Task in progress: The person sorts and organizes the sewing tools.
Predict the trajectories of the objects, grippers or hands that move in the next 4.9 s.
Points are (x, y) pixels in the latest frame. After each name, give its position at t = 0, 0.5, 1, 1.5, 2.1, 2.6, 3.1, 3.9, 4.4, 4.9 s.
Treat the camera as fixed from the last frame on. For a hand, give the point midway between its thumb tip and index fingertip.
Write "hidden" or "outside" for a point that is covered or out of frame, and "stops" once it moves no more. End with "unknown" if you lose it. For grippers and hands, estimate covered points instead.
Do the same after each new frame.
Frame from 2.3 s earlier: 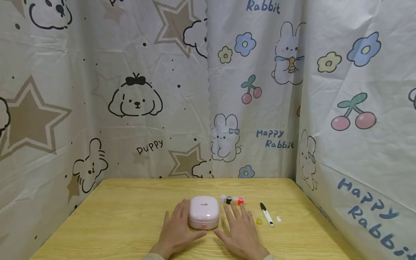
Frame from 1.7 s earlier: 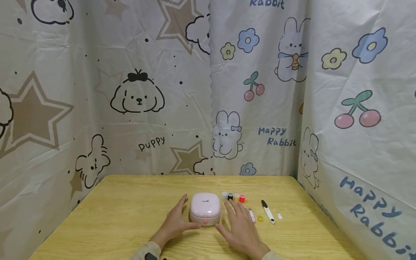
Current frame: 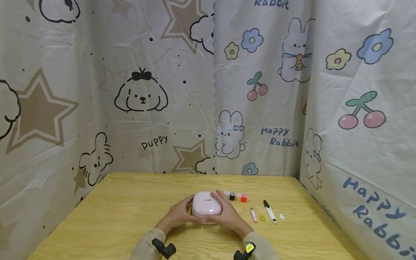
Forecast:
right hand: (208, 202) (208, 202) (206, 203) (206, 204) (206, 204) (206, 202) (206, 199) (207, 195) (208, 191) (209, 188)

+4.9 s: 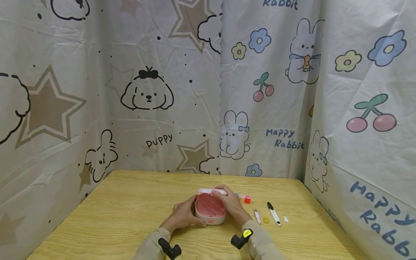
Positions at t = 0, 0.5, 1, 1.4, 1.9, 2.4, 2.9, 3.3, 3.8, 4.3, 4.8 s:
right hand: (213, 188) (214, 185) (216, 182) (217, 179) (216, 177) (217, 176) (217, 175) (218, 175) (219, 174) (220, 177) (220, 178)

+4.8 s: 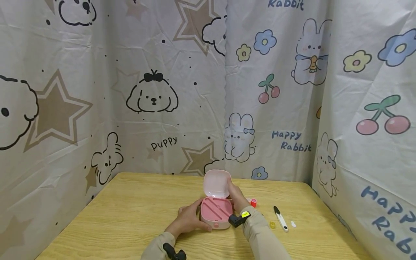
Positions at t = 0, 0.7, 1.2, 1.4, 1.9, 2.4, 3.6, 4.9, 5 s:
right hand: (225, 181) (225, 182) (233, 182) (236, 181) (235, 181) (220, 190) (211, 206) stops

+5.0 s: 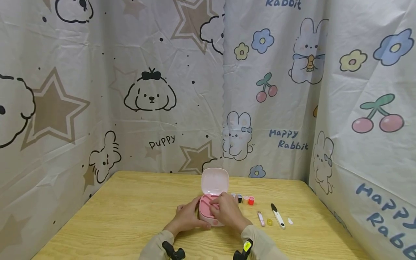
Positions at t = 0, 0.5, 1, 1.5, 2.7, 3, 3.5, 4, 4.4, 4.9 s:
pink insert tray: (210, 207) (211, 205) (213, 205) (217, 204) (240, 205) (243, 206) (243, 211) (242, 215) stops
right hand: (210, 203) (210, 202) (213, 201) (218, 201) (238, 202) (241, 204) (241, 208) (240, 211) stops

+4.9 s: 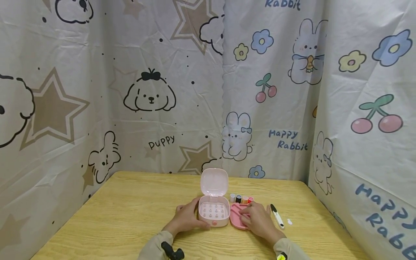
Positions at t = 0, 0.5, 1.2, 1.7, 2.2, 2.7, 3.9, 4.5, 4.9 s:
right hand: (238, 213) (241, 214) (239, 214) (239, 214) (240, 214) (239, 214) (243, 196) (247, 197) (247, 197)

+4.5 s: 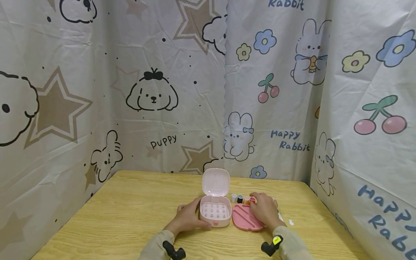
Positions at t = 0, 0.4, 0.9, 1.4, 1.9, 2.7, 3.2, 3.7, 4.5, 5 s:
red thread spool: (252, 201) (252, 201) (252, 201) (252, 200) (252, 200) (254, 197) (250, 193) (243, 192) (230, 196) (225, 197)
right hand: (249, 197) (249, 198) (250, 197) (250, 197) (250, 196) (252, 193) (247, 189) (240, 187) (228, 190) (224, 192)

